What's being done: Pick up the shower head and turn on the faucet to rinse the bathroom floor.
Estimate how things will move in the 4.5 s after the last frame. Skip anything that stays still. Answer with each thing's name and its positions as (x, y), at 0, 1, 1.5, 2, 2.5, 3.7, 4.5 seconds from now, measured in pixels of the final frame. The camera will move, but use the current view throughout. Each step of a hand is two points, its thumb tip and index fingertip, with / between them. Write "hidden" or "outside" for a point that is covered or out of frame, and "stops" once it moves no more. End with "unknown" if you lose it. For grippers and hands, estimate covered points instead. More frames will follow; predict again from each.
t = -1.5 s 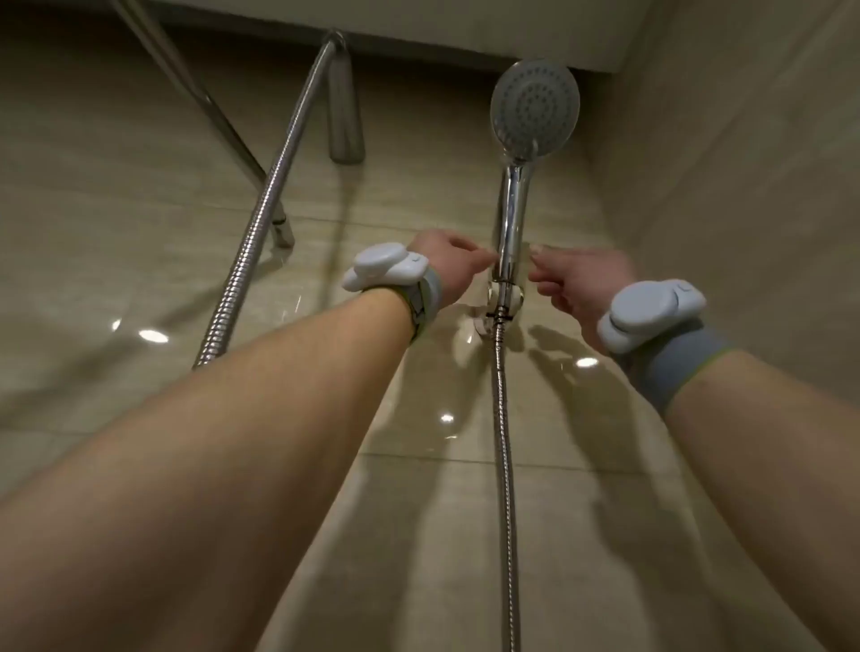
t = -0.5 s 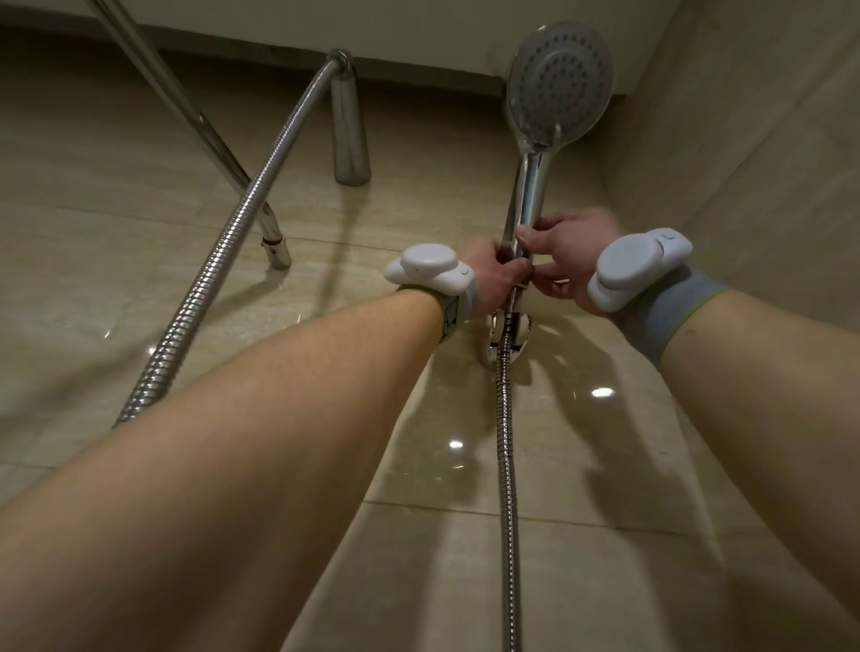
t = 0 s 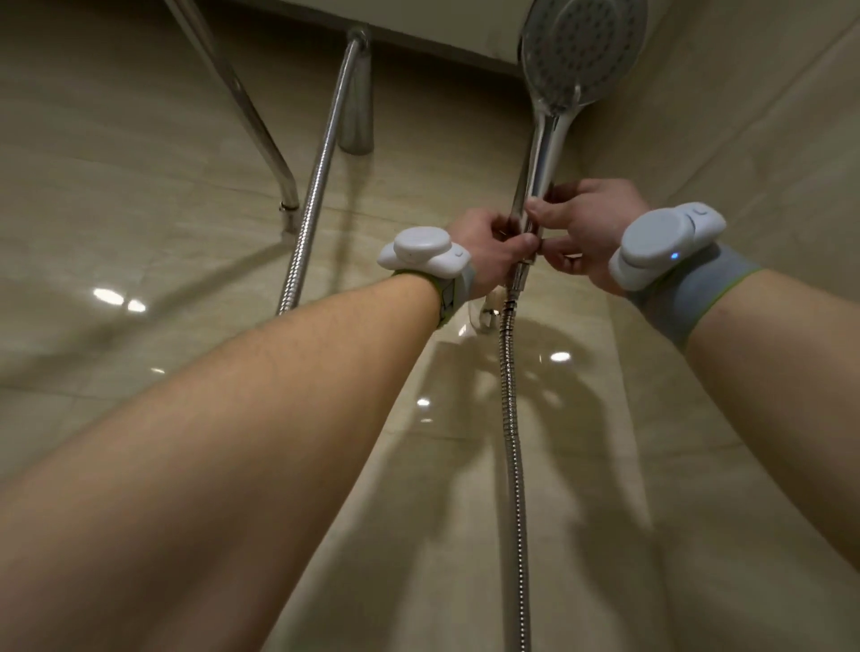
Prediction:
chrome handheld shower head: (554, 121) outside hidden hidden hidden hidden hidden
left hand: (531, 235)/(527, 234) outside unknown
right hand: (522, 201)/(529, 203) outside unknown

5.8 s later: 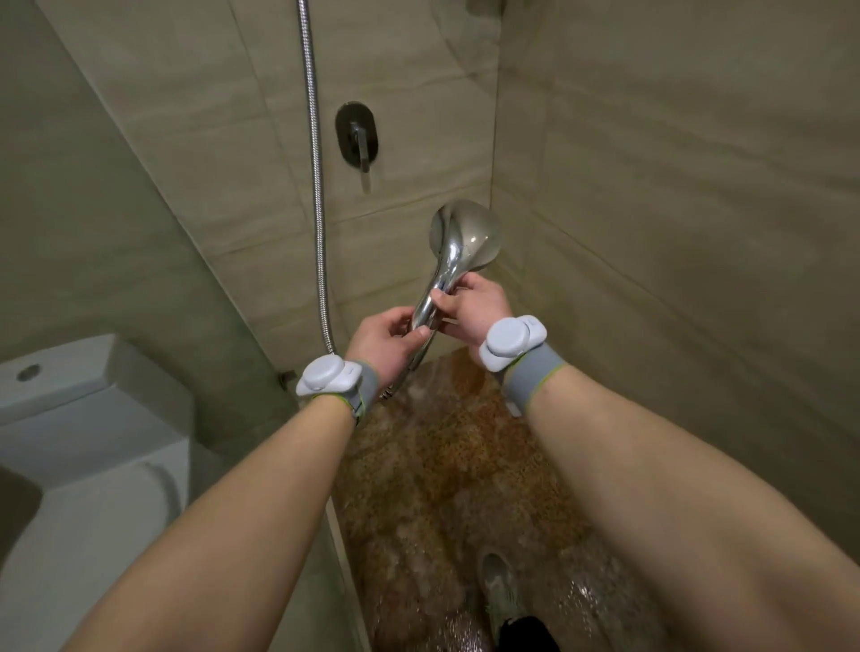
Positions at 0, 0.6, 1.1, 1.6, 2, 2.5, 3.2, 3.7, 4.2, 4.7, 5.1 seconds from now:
chrome handheld shower head: (450, 269) (508, 345) (546, 414) (549, 476) (604, 538) (549, 512) (482, 495) (467, 477) (439, 473) (438, 468) (421, 474)
left hand: (426, 331)/(426, 313) (464, 397)/(464, 375) (489, 451)/(494, 433) (452, 482)/(468, 489) (482, 522)/(508, 543) (444, 513)/(448, 455) (385, 496)/(387, 442) (372, 479)/(373, 425) (350, 472)/(352, 421) (346, 469)/(348, 418) (330, 485)/(333, 425)
right hand: (429, 298)/(435, 288) (482, 363)/(489, 360) (531, 434)/(526, 435) (561, 560)/(597, 435) (645, 614)/(627, 461) (573, 601)/(589, 465) (504, 585)/(525, 444) (478, 566)/(508, 430) (447, 558)/(481, 432) (445, 548)/(482, 422) (424, 554)/(463, 434)

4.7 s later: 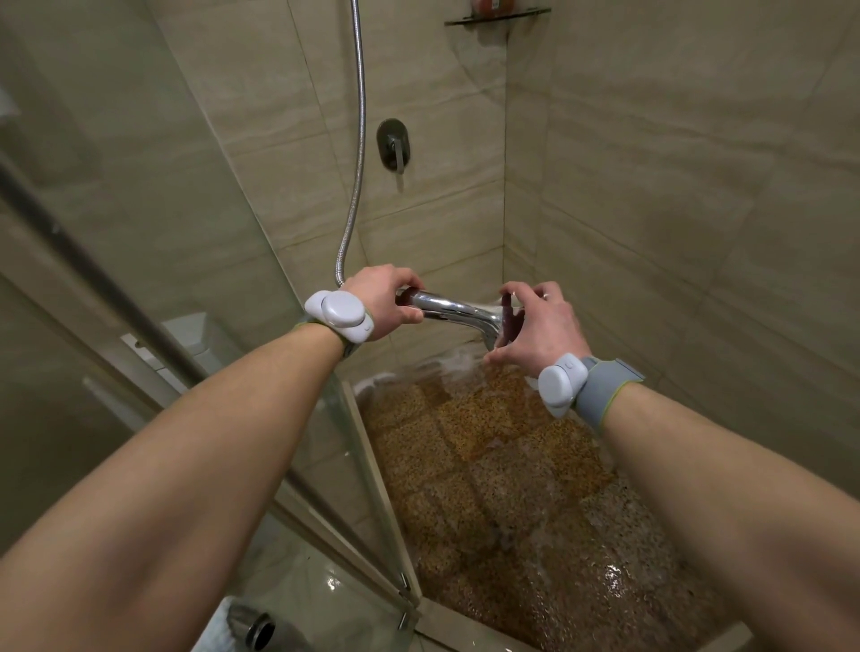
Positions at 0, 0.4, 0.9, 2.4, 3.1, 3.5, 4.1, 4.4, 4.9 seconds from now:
chrome handheld shower head: (476, 316) (466, 319) (475, 316) (486, 312) (480, 328) (487, 322) (463, 328) (468, 331) (471, 331)
left hand: (423, 314)/(421, 291) (414, 322)/(413, 292) (424, 317)/(421, 288) (434, 325)/(422, 308) (434, 333)/(427, 303) (436, 329)/(428, 308) (418, 325)/(415, 296) (422, 327)/(421, 298) (426, 328)/(423, 299)
right hand: (482, 362)/(501, 292) (470, 366)/(490, 301) (477, 362)/(501, 294) (501, 343)/(512, 283) (494, 362)/(509, 306) (501, 351)/(514, 299) (465, 372)/(489, 310) (469, 375)/(494, 312) (472, 375)/(499, 311)

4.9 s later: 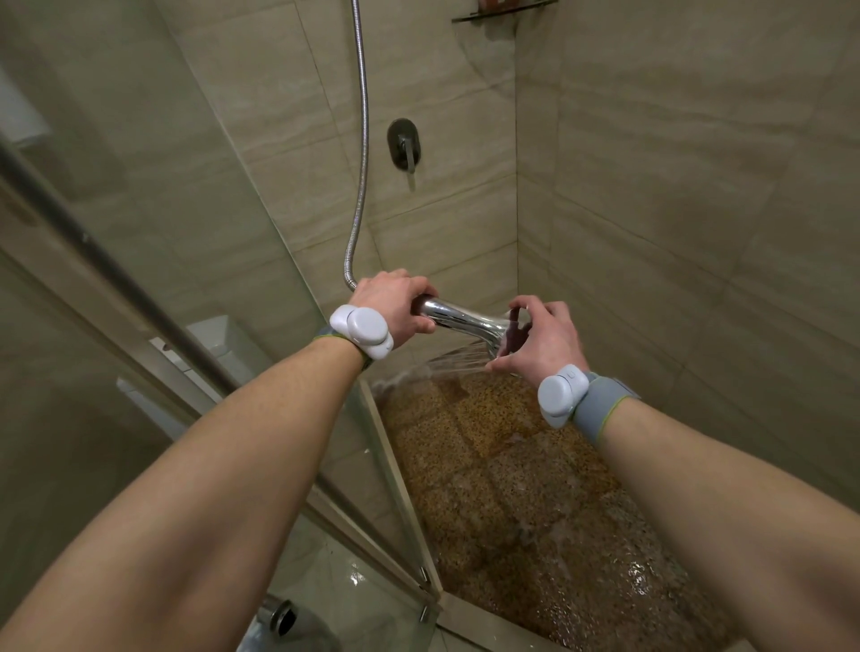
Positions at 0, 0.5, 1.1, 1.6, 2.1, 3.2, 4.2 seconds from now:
chrome handheld shower head: (481, 325) (479, 329) (524, 334) (662, 368) (737, 392) outside outside
left hand: (436, 323)/(433, 295) (436, 329)/(433, 301) (476, 336)/(467, 312) (600, 362)/(588, 342) (660, 375)/(656, 342) (776, 415)/(777, 392) (786, 411)/(782, 393)
right hand: (483, 369)/(509, 305) (483, 374)/(508, 310) (536, 367)/(551, 309) (677, 409)/(705, 346) (747, 448)/(802, 374) outside outside

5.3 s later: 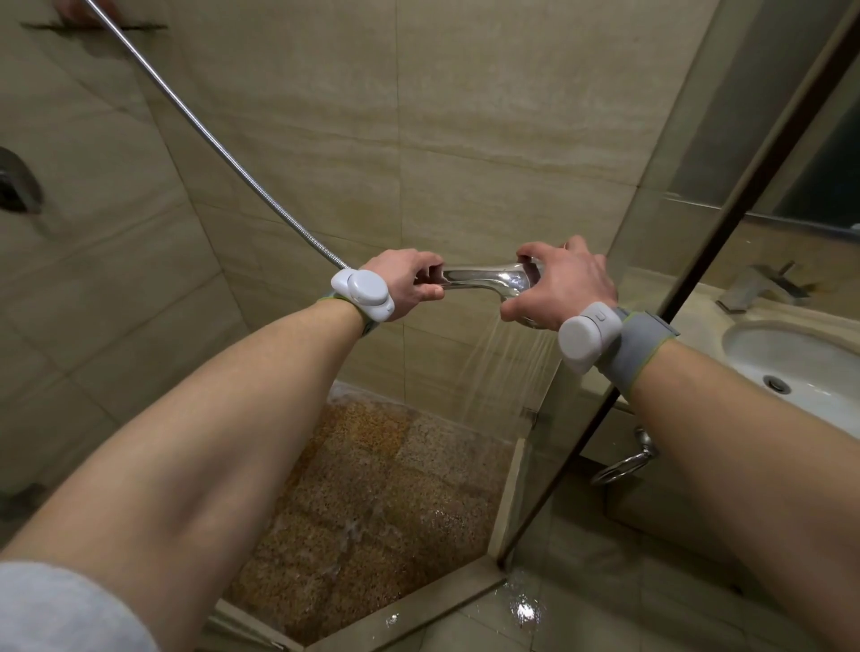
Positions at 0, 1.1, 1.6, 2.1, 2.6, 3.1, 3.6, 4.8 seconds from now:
chrome handheld shower head: (494, 278) (457, 314) (441, 319) (402, 339) (384, 364) (360, 363) (332, 377) (344, 365)
left hand: (442, 290)/(434, 285) (410, 314)/(396, 310) (394, 327)/(387, 319) (356, 348)/(349, 342) (338, 372)/(328, 370) (314, 381)/(304, 378) (281, 388)/(270, 380) (297, 374)/(285, 363)
right hand: (503, 308)/(518, 259) (460, 344)/(485, 325) (442, 348)/(459, 310) (407, 366)/(422, 329) (396, 396)/(404, 355) (372, 394)/(375, 342) (341, 418)/(352, 369) (356, 400)/(365, 350)

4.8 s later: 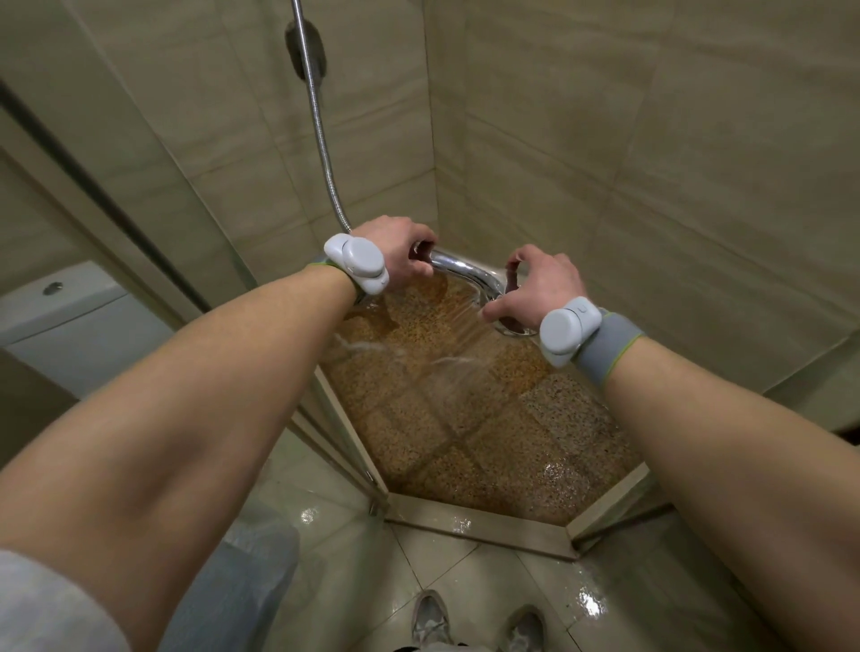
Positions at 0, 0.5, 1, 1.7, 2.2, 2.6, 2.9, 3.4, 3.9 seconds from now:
chrome handheld shower head: (480, 276) (457, 263) (570, 250) (676, 222) (621, 224) (638, 224) (660, 232) (652, 234) (665, 226)
left hand: (434, 267)/(429, 254) (409, 262)/(403, 243) (511, 261)/(510, 246) (606, 235)/(607, 219) (552, 240)/(554, 219) (567, 240)/(569, 224) (587, 243)/(589, 224) (580, 242)/(581, 225) (588, 239)/(592, 224)
right hand: (476, 313)/(507, 270) (458, 305)/(486, 252) (571, 287)/(596, 226) (677, 268)/(722, 189) (614, 272)/(658, 193) (634, 266)/(674, 193) (652, 278)/(702, 206) (639, 285)/(691, 214) (658, 270)/(706, 206)

